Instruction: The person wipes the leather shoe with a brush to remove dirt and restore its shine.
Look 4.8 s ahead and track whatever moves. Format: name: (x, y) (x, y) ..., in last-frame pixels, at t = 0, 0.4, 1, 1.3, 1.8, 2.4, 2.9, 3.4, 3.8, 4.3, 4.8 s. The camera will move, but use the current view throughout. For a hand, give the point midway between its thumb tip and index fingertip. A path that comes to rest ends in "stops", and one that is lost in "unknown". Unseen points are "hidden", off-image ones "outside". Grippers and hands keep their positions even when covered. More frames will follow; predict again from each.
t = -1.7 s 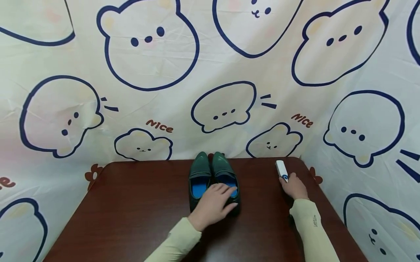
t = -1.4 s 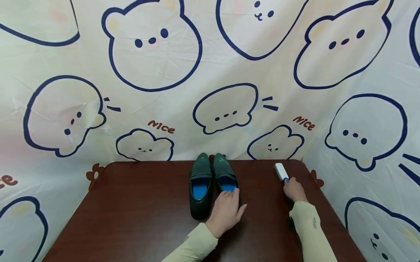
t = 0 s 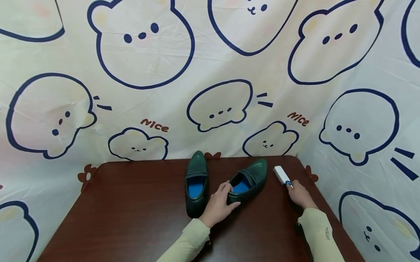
green leather loafer: (247, 183) (248, 185) (244, 182) (241, 182) (236, 182) (240, 178) (239, 180) (240, 180) (237, 184) (240, 180) (237, 183)
white brush with blue handle: (284, 178) (288, 175) (282, 170) (275, 170) (252, 177) (235, 190) (229, 195) (233, 189) (243, 182) (227, 193) (244, 182)
left hand: (232, 198) (228, 193) (224, 184) (223, 187) (219, 187) (221, 193) stops
right hand: (286, 187) (290, 185) (282, 180) (275, 180) (254, 186) (238, 200) (234, 204) (238, 199) (245, 193) (232, 203) (245, 193)

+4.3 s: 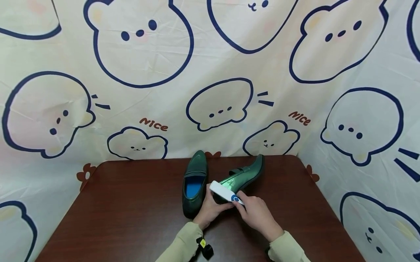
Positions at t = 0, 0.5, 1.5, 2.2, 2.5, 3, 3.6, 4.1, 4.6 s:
white brush with blue handle: (227, 194) (244, 182) (245, 183) (231, 197) (236, 194) (248, 186) (246, 197) (253, 189) (244, 195)
right hand: (232, 203) (245, 193) (248, 193) (234, 205) (240, 199) (251, 193) (249, 199) (256, 193) (248, 198)

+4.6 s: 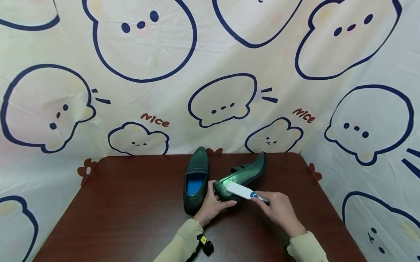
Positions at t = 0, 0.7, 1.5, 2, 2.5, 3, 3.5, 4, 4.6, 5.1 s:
white brush with blue handle: (246, 193) (246, 193) (257, 184) (240, 184) (253, 178) (245, 184) (248, 183) (253, 180) (257, 179) (253, 188)
left hand: (223, 190) (223, 190) (222, 190) (223, 190) (223, 190) (223, 190) (223, 190) (223, 190) (229, 182) (226, 184)
right hand: (250, 196) (250, 196) (259, 189) (244, 189) (255, 184) (248, 189) (251, 187) (255, 187) (259, 186) (256, 193)

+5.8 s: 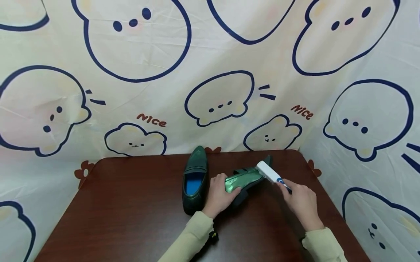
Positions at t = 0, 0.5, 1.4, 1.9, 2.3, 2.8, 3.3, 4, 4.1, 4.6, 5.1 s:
white brush with blue handle: (274, 176) (262, 183) (274, 179) (270, 181) (278, 178) (274, 177) (269, 178) (271, 177) (276, 175) (275, 174) (267, 179)
left hand: (231, 185) (237, 182) (237, 183) (236, 183) (237, 182) (236, 178) stops
right hand: (276, 184) (265, 189) (277, 186) (273, 188) (280, 185) (277, 184) (271, 185) (274, 184) (278, 182) (277, 182) (270, 185)

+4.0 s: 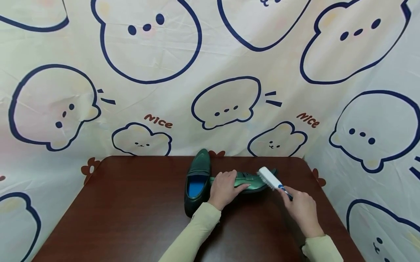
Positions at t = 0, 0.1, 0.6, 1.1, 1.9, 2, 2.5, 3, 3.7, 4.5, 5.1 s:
white brush with blue handle: (275, 183) (280, 181) (279, 180) (270, 184) (269, 185) (268, 187) (280, 180) (276, 183) (275, 183) (281, 181) (282, 174)
right hand: (278, 190) (281, 189) (281, 189) (273, 191) (273, 192) (271, 193) (282, 188) (279, 189) (278, 190) (282, 187) (284, 180)

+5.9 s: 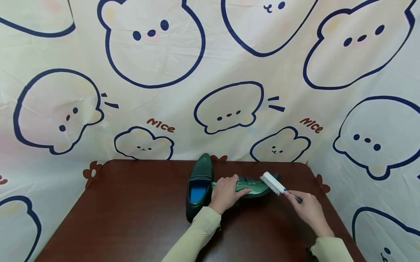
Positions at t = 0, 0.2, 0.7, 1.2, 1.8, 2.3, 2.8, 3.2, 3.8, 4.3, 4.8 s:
white brush with blue handle: (280, 187) (285, 183) (285, 182) (284, 185) (282, 190) (289, 183) (291, 181) (276, 187) (284, 187) (275, 192) (283, 190)
left hand: (239, 189) (240, 190) (241, 190) (241, 192) (242, 191) (242, 193) (243, 195) (249, 198) (248, 201) (244, 196) (238, 190)
right hand: (282, 192) (287, 189) (286, 188) (287, 192) (286, 194) (291, 190) (293, 188) (277, 196) (285, 199) (276, 202) (285, 199)

